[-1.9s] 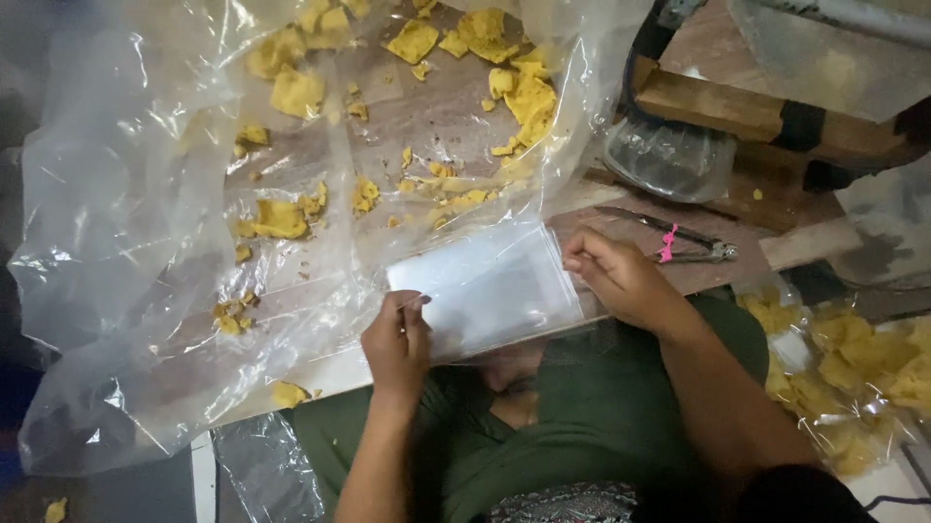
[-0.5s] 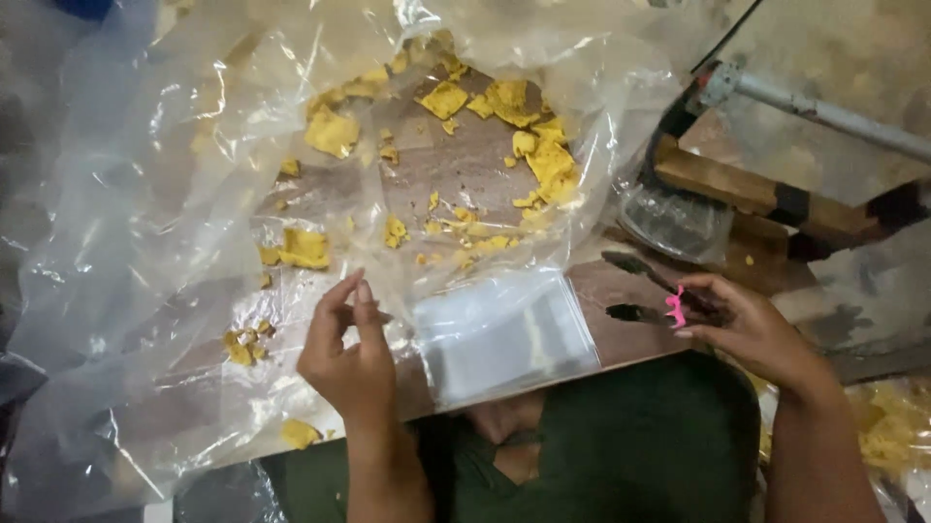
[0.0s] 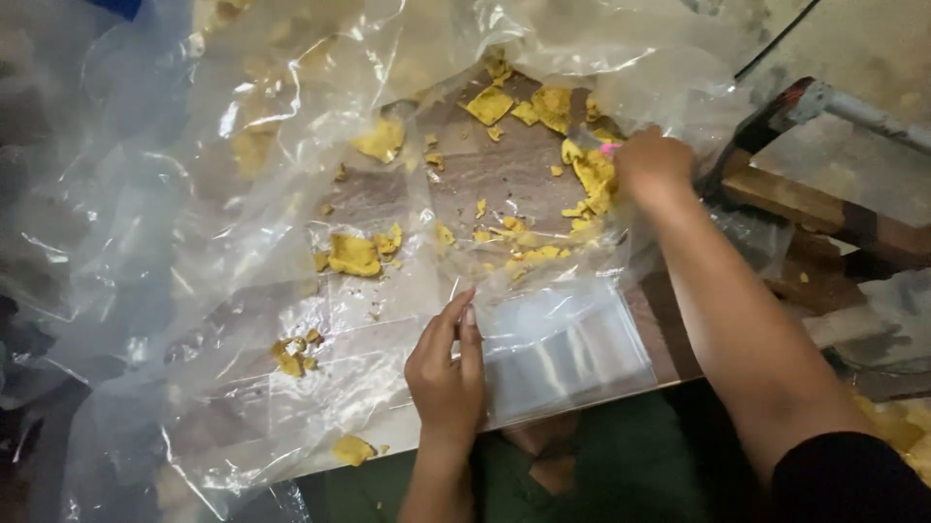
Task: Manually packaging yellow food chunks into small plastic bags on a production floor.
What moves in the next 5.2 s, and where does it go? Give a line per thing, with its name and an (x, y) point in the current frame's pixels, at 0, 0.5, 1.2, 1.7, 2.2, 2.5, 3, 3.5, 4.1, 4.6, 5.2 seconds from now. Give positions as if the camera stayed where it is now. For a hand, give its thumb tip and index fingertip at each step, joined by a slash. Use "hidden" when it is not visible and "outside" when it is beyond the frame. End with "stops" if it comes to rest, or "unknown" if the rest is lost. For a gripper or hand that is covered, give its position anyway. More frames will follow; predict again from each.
metal tongs with pink band: (608, 148) (589, 131) (658, 227) (634, 260) (665, 239) (668, 310) (634, 305) (634, 279) (559, 205) (667, 258) (631, 290)
small clear plastic bag: (516, 279) (517, 279) (533, 277) (576, 262) (557, 267) (566, 273) (579, 267) (553, 247) (456, 230) (537, 246) (557, 275)
large rough yellow chunk: (550, 108) (561, 103) (565, 186) (590, 278) (544, 273) (547, 282) (550, 269) (528, 239) (419, 225) (434, 234) hidden
broad flat yellow chunk: (595, 177) (524, 213) stops
curled yellow chunk: hidden (517, 180) (517, 180) (517, 180) (517, 180) (517, 180) (517, 180) (517, 180) (501, 184) (564, 225) (546, 273)
left hand: (470, 320)/(469, 293) (468, 322)/(468, 295) (481, 303)/(477, 275) (564, 261)/(566, 240) (519, 255)/(521, 235) (528, 257)/(528, 238) (535, 249)/(540, 221) (525, 255)/(532, 227) (413, 205)/(417, 177) (527, 237)/(540, 194) (568, 320)/(580, 231)
right hand: (629, 167)/(643, 164) (603, 149)/(621, 153) (684, 248)/(658, 210) (664, 250)/(667, 247) (688, 239)/(681, 238) (698, 316)/(685, 323) (655, 318)/(638, 308) (652, 295)/(635, 274) (576, 218)/(571, 200) (689, 264)/(666, 225) (640, 305)/(631, 275)

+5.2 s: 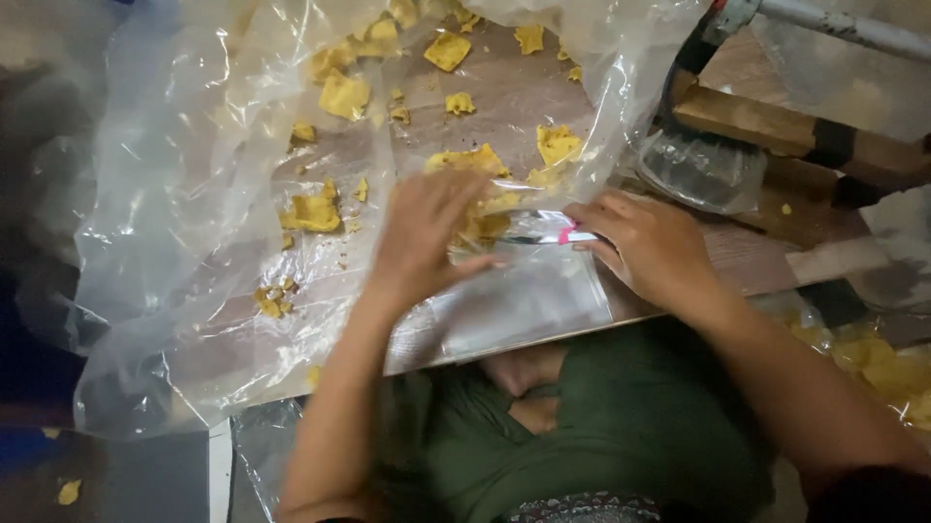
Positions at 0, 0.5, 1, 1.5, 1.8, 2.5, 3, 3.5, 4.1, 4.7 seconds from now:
metal tongs with pink band: (561, 231) (595, 131) (542, 152) (664, 173) (699, 226) (676, 176) (533, 138) (507, 153) (682, 196) (733, 280)
small clear plastic bag: (480, 221) (403, 207) (433, 238) (468, 258) (517, 268) (504, 265) (488, 258) (491, 264) (513, 277) (592, 324)
large rough yellow chunk: hidden hidden (441, 266) hidden hidden hidden hidden hidden (508, 321) hidden
broad flat yellow chunk: (470, 163) (470, 163) (480, 147) (552, 139) (583, 250) (546, 210) (485, 231) (497, 248) (517, 242) (603, 315)
curled yellow chunk: (487, 222) (389, 200) (419, 224) (471, 257) (496, 273) (493, 282) hidden hidden hidden hidden
left hand: (500, 265)/(494, 175) (411, 227)/(367, 169) (427, 237)/(411, 208) (469, 288)/(445, 224) (484, 302)/(478, 263) (514, 325)/(487, 237) (498, 301)/(479, 253) (503, 309)/(484, 251) (493, 305)/(488, 256) (561, 367)/(572, 301)
right hand: (578, 246)/(568, 217) (607, 159)/(593, 112) (567, 154)/(552, 147) (693, 189)/(664, 160) (738, 230)/(708, 214) (753, 192)/(689, 141) (560, 151)/(552, 114) (529, 170)/(520, 148) (705, 222)/(676, 178) (782, 286)/(740, 261)

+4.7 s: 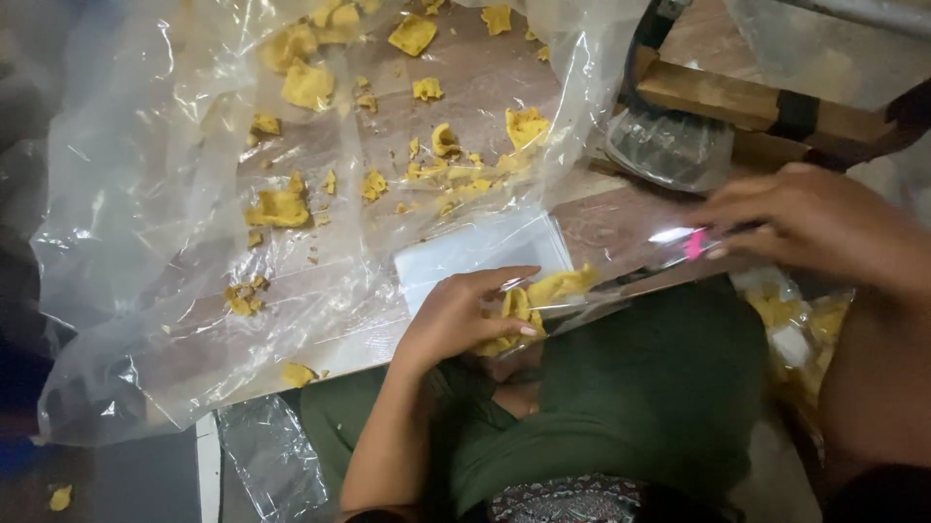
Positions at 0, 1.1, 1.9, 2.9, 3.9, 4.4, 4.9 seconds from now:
metal tongs with pink band: (687, 244) (664, 239) (646, 242) stops
small clear plastic bag: (553, 295) (500, 277) (588, 260) (738, 139) (757, 119) (702, 210) (579, 236)
large rough yellow chunk: hidden hidden hidden (707, 189) (724, 172) hidden hidden
broad flat yellow chunk: (561, 285) (500, 272) (589, 265) (746, 101) (761, 78) (671, 151) (580, 225)
left hand: (525, 338)/(532, 273) (500, 300)/(486, 251) (559, 235)/(567, 222) (729, 38)/(730, 44) (744, 10)/(739, 15) (697, 183)/(698, 174) (507, 211)/(511, 214)
right hand: (731, 247)/(692, 225) (678, 262)/(677, 219) (647, 219)/(647, 212) (885, 80)/(883, 74) (923, 56)/(909, 63) (741, 155)/(732, 159) (701, 235)/(725, 207)

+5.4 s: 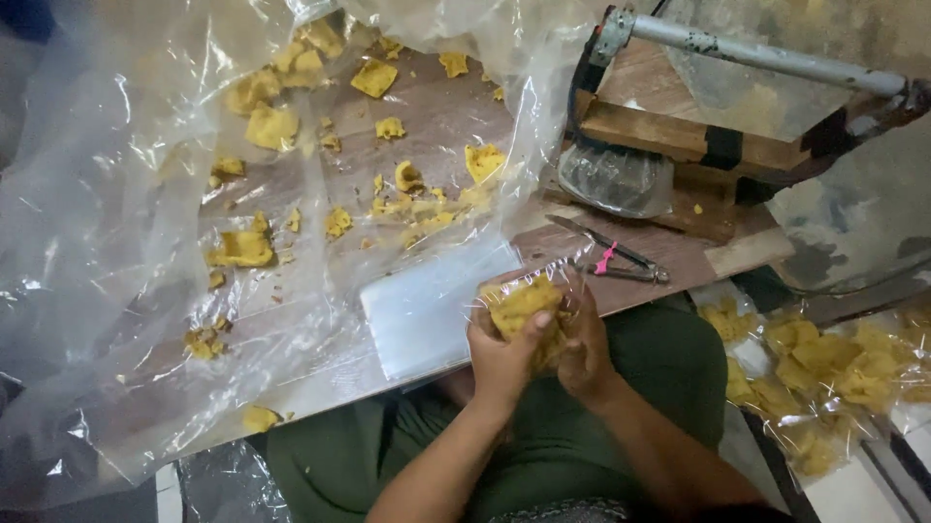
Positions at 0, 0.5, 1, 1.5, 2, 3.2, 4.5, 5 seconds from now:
metal tongs with pink band: (605, 257) (605, 257) (605, 257) (605, 257) (605, 257) (605, 257) (589, 265) (496, 159)
small clear plastic bag: (525, 309) (525, 319) (584, 338) outside hidden hidden hidden hidden
small clear plastic bag: hidden hidden hidden hidden (478, 307) (461, 332) (356, 276) (382, 241)
broad flat yellow chunk: (519, 302) (518, 309) (567, 323) hidden hidden hidden hidden hidden
left hand: (565, 315)/(514, 281) (554, 311)/(511, 288) (592, 355)/(544, 299) (667, 369)/(653, 318) (581, 379)/(583, 347) (391, 324)/(410, 357) (302, 282)/(293, 261) (327, 260)/(321, 233)
right hand: (575, 349)/(571, 271) (565, 340)/(574, 275) (612, 370)/(621, 317) outside (695, 313)/(690, 309) (531, 296)/(523, 298) (611, 283)/(611, 252) (502, 164)/(531, 168)

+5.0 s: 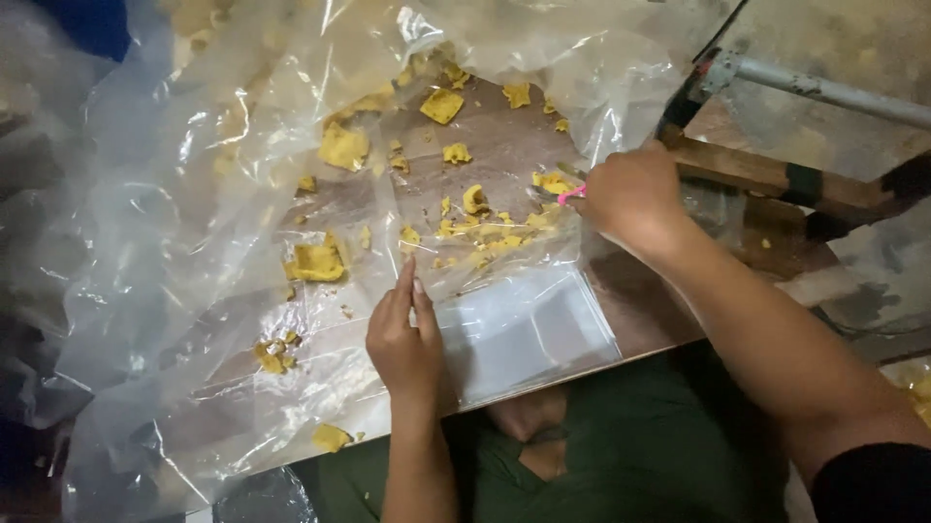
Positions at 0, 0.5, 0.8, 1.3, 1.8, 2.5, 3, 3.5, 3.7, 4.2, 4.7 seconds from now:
metal tongs with pink band: (573, 192) (552, 181) (542, 289) (541, 273) (520, 213) (492, 277) (361, 284) (553, 271) (569, 305) (547, 271) (532, 284)
small clear plastic bag: (473, 269) (443, 272) (436, 288) (443, 284) (427, 288) (379, 304) (294, 388) (388, 316) (423, 310) (451, 247) (405, 280)
cupped yellow chunk: (553, 183) (464, 161) (440, 295) (424, 286) (415, 294) (373, 295) (335, 388) (393, 318) (395, 307) hidden hidden
folded rectangular yellow chunk: (316, 261) (316, 261) (316, 261) (316, 261) (316, 261) (316, 261) (311, 266) (438, 276) (468, 313) (448, 255) (402, 280)
left hand: (415, 284)/(413, 257) (397, 293)/(396, 264) (390, 295)/(385, 264) (406, 299)/(395, 268) (386, 305)/(377, 274) (342, 329)/(330, 298) (259, 451)/(230, 418) (360, 341)/(344, 307) (422, 325)/(417, 294) (534, 335)/(502, 287) (403, 330)/(361, 279)
right hand: (581, 198)/(608, 203) (578, 204)/(573, 186) (562, 300)/(548, 279) (566, 286)/(551, 260) (537, 227)/(542, 206) (517, 295)/(496, 253) (381, 298)/(376, 274) (573, 278)/(550, 253) (602, 311)/(586, 284) (574, 288)/(566, 273) (572, 304)/(549, 263)

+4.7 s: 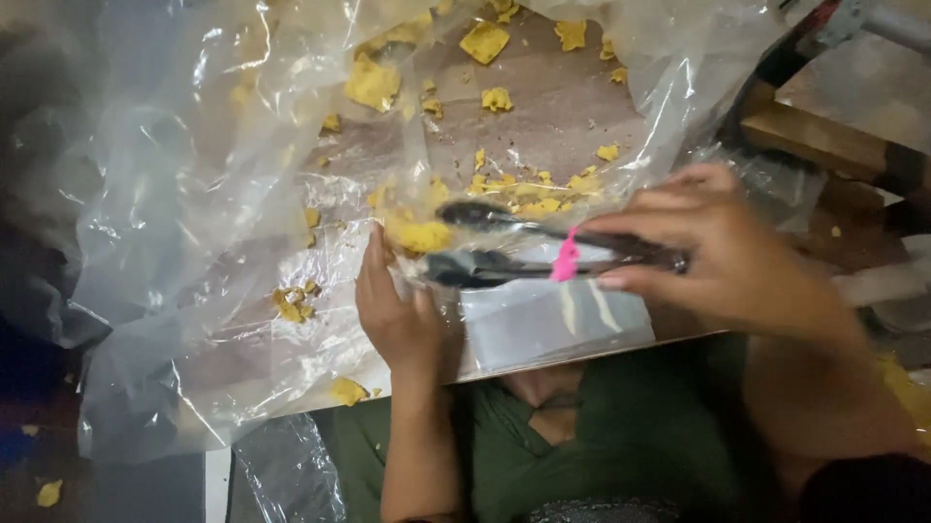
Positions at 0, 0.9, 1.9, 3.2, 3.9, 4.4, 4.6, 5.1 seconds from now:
metal tongs with pink band: (564, 253) (515, 73) (609, 122) (591, 136) (659, 189) (751, 197) (725, 271) (750, 271)
small clear plastic bag: (422, 235) (399, 266) (480, 292) (481, 275) (505, 278) (526, 266) (538, 284) (659, 321)
folded rectangular yellow chunk: (419, 232) (357, 239) (470, 264) hidden hidden hidden hidden hidden
square yellow chunk: (484, 42) (484, 42) (501, 130) (483, 263) (508, 269) (530, 263) (539, 268) hidden
small crinkled yellow chunk: (496, 99) (496, 99) (496, 99) (496, 99) (543, 176) hidden hidden hidden
left hand: (416, 289)/(374, 231) (412, 284)/(370, 230) (498, 318)/(474, 257) (494, 318)/(438, 236) (515, 322)/(472, 242) (541, 314)/(484, 221) (556, 324)/(507, 226) (681, 383)/(654, 268)
right hand: (611, 282)/(588, 232) (527, 94)/(545, 68) (652, 142)/(624, 131) (624, 157)/(620, 144) (702, 204)/(672, 178) (784, 243)/(764, 190) (758, 295)/(751, 253) (683, 313)/(686, 305)

